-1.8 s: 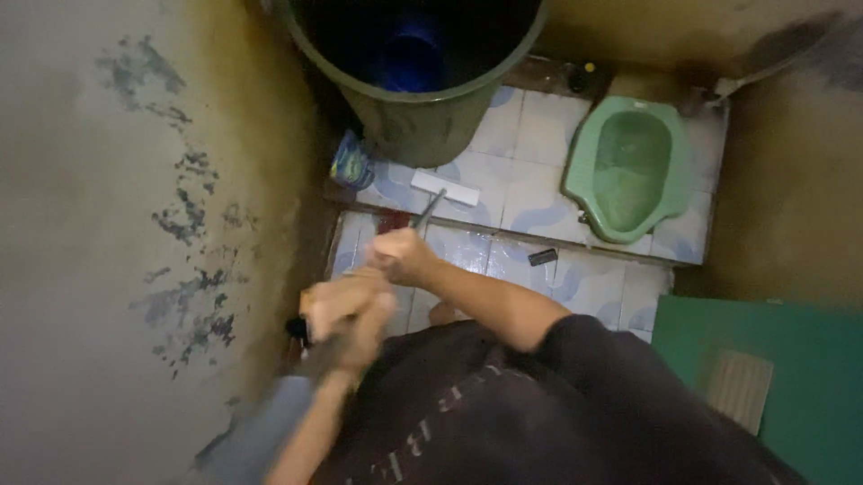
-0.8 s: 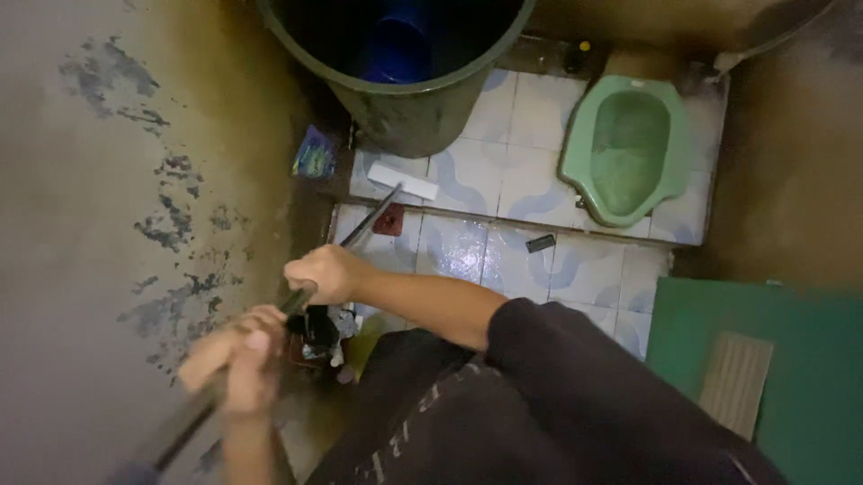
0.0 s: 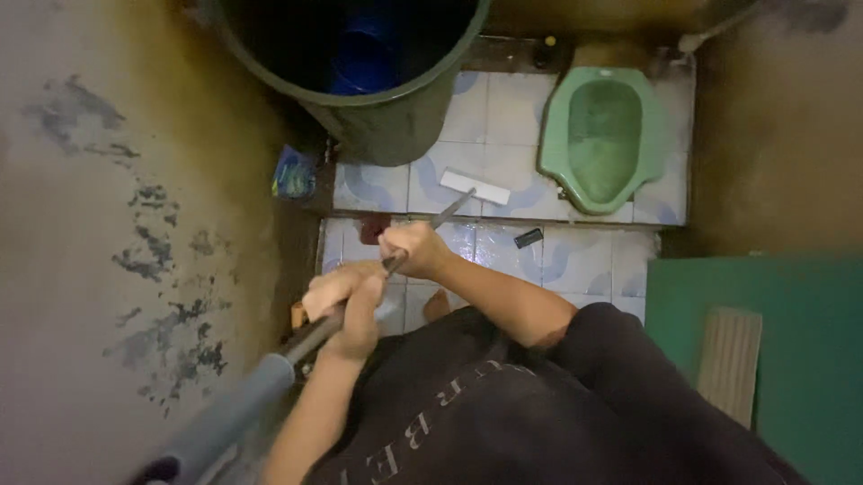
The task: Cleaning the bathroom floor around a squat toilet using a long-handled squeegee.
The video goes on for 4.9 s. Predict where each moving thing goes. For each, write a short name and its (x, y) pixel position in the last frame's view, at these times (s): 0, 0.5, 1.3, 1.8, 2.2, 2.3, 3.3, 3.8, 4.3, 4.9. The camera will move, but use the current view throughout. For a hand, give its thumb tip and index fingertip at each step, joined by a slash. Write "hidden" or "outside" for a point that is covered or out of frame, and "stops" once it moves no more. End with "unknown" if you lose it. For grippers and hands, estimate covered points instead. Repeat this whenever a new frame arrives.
long-handled squeegee with white head: (431, 225) (459, 227) (585, 206) (601, 155) (672, 102) (681, 70) (718, 44) (716, 58) (743, 50) (719, 94)
left hand: (360, 278)/(349, 299) (423, 297)/(407, 311) (549, 249)/(530, 258) (573, 187)/(557, 203) (690, 148)/(653, 159) (694, 113)/(662, 125) (727, 115)/(702, 114) (740, 128)/(710, 122) (773, 116)/(737, 115) (719, 175)/(701, 166)
right hand: (378, 242)/(397, 249) (393, 255)/(410, 253) (489, 225)/(501, 221) (501, 187)/(509, 182) (574, 139)/(585, 140) (583, 115)/(594, 113) (637, 84)/(643, 97) (630, 98)/(637, 107) (653, 93)/(659, 103) (639, 122)/(642, 132)

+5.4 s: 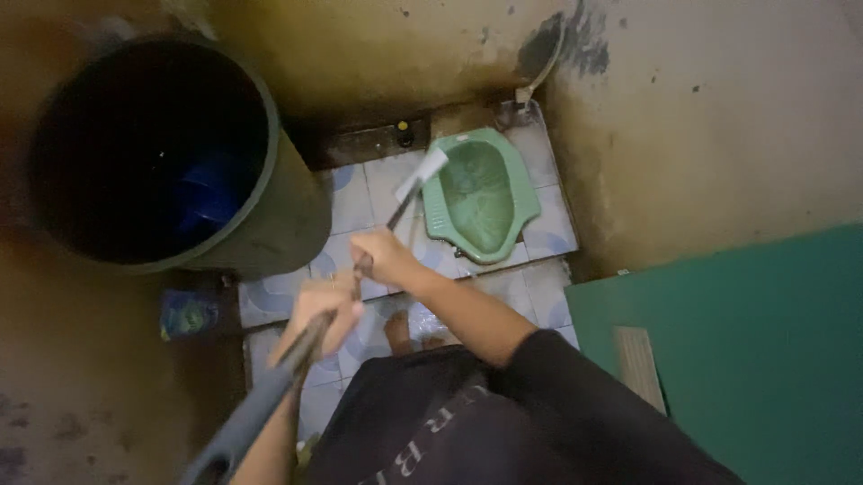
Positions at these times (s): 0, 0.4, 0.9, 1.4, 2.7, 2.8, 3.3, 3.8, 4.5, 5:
long-handled squeegee with white head: (390, 226) (371, 176) (335, 148) (326, 155) (340, 143) (337, 142) (351, 141) (355, 156) (355, 140) (343, 142)
left hand: (361, 310)/(338, 323) (356, 258)/(341, 260) (300, 207)/(289, 213) (273, 209)/(270, 219) (297, 187)/(292, 200) (291, 193)/(287, 205) (311, 184)/(300, 197) (316, 211)/(301, 220) (319, 202)/(307, 211) (289, 182)/(278, 197)
right hand: (352, 266)/(362, 258) (347, 213)/(359, 213) (318, 189)/(327, 184) (304, 202)/(312, 193) (320, 186)/(328, 179) (318, 184)/(326, 178) (327, 187)/(339, 181) (326, 193)/(338, 190) (332, 186)/(342, 181) (316, 180)/(327, 177)

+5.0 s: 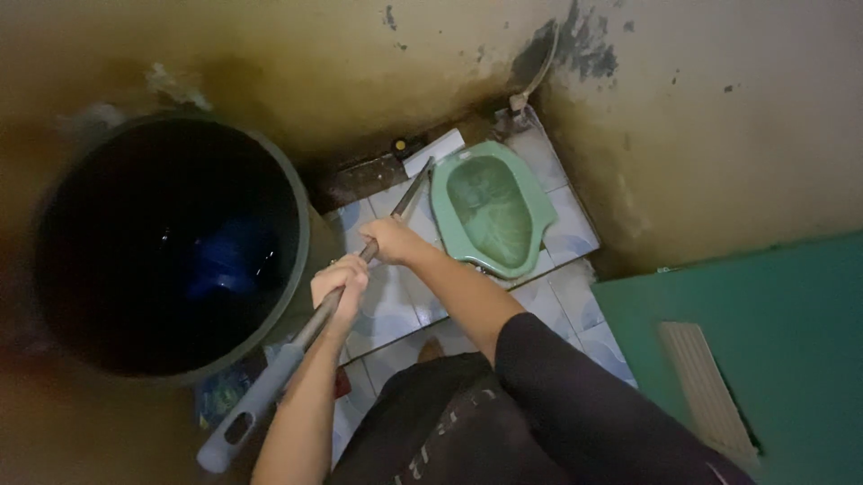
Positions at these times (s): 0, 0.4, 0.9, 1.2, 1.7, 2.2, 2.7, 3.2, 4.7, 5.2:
long-handled squeegee with white head: (396, 213) (388, 255) (382, 268) (392, 224) (428, 203) (505, 158) (589, 156) (609, 115) (594, 142) (598, 156)
left hand: (364, 276)/(353, 292) (351, 332)/(345, 348) (346, 354)/(344, 369) (366, 298)/(365, 308) (432, 272)/(428, 277) (522, 240)/(510, 244) (625, 162)/(600, 173) (640, 103)/(635, 114) (619, 111)/(614, 132) (646, 151)/(630, 167)
right hand: (363, 250)/(374, 244) (364, 302)/(365, 295) (370, 317)/(368, 311) (368, 270)/(376, 260) (404, 242)/(418, 237) (471, 196)/(480, 202) (551, 162)/(558, 169) (571, 137)/(587, 127) (562, 161)/(573, 155) (561, 172)/(568, 162)

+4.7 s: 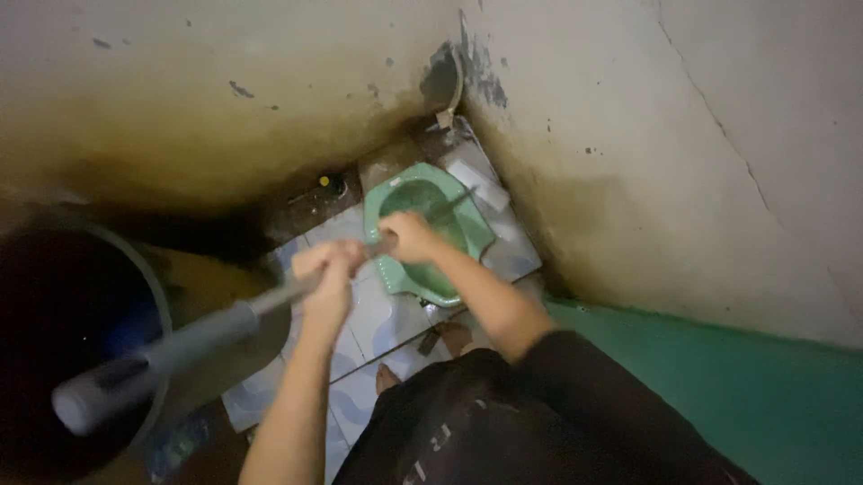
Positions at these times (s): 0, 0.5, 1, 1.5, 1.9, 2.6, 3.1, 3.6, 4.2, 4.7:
long-handled squeegee with white head: (379, 247) (386, 259) (390, 259) (389, 291) (360, 259) (335, 273) (327, 246) (311, 278) (344, 296) (338, 297)
left hand: (350, 248)/(357, 264) (377, 289)/(371, 302) (389, 289)/(384, 300) (365, 331)/(361, 358) (347, 286)/(345, 302) (306, 308)/(310, 330) (293, 324)/(301, 338) (300, 322)/(301, 337) (340, 339)/(330, 358) (329, 343)/(323, 362)
right hand: (380, 248)/(390, 239) (385, 256)/(391, 244) (386, 253)/(394, 244) (389, 280)/(398, 274) (355, 251)/(364, 242) (342, 270)/(343, 260) (309, 288)/(316, 279) (302, 291)/(313, 278) (335, 281)/(351, 278) (329, 281)/(342, 279)

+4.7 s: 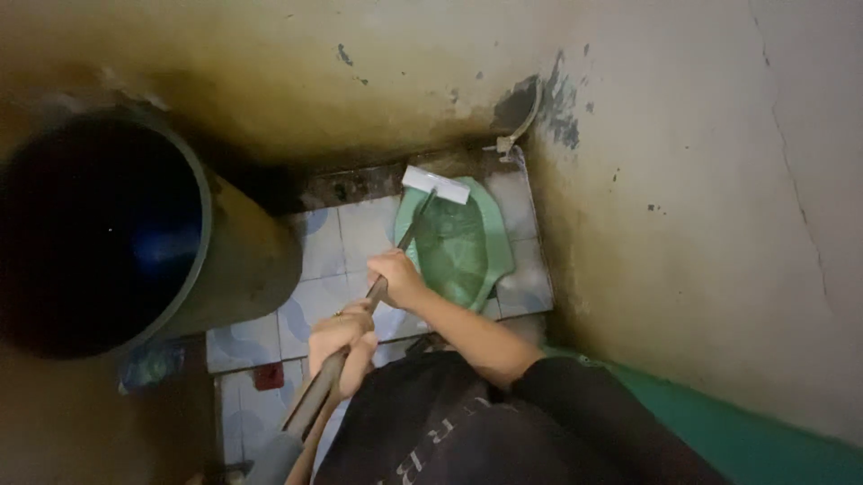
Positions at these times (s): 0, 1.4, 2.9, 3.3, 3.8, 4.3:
long-handled squeegee with white head: (379, 288) (270, 331) (219, 327) (277, 320) (261, 307) (259, 304)
left hand: (371, 331)/(357, 348) (229, 388)/(215, 405) (191, 449)/(152, 464) (242, 410)/(211, 421) (240, 388)/(212, 393) (237, 378)/(207, 386)
right hand: (366, 270)/(378, 272) (277, 321)/(294, 311) (231, 348)/(246, 344) (293, 307)/(300, 307) (270, 289)/(286, 292) (265, 286)/(278, 286)

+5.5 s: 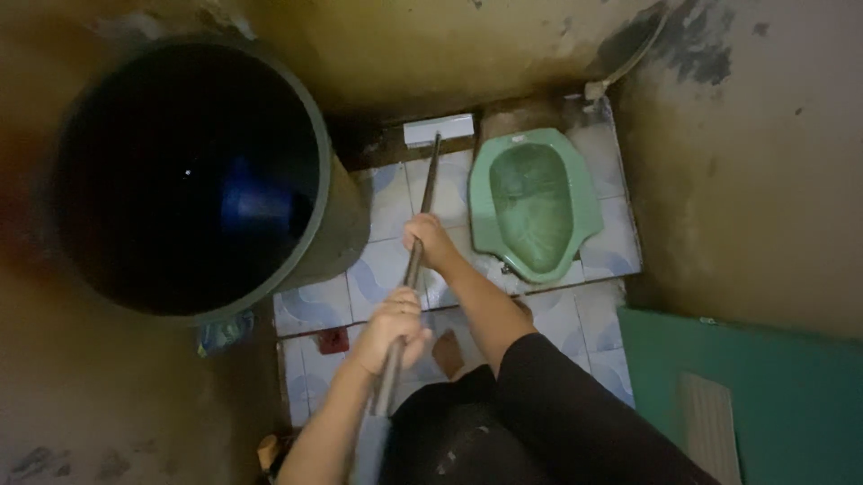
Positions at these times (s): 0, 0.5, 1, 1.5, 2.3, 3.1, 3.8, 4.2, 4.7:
long-handled squeegee with white head: (415, 256) (392, 257) (414, 245) (410, 247) (407, 235) (387, 257) (409, 247) (390, 266) (364, 281)
left hand: (423, 334)/(401, 338) (395, 306)/(373, 317) (429, 366)/(393, 377) (403, 363)/(376, 377) (397, 334)/(384, 339) (374, 372)/(349, 387) (412, 347)/(393, 360) (393, 388)/(365, 396) (358, 397)/(334, 417)
right hand: (399, 239)/(414, 242) (379, 254)/(394, 257) (389, 270)/(406, 275) (381, 289)/(391, 286) (378, 268)/(391, 269) (365, 295)/(372, 294) (390, 282)/(397, 283) (369, 313)/(380, 311) (346, 319)/(354, 317)

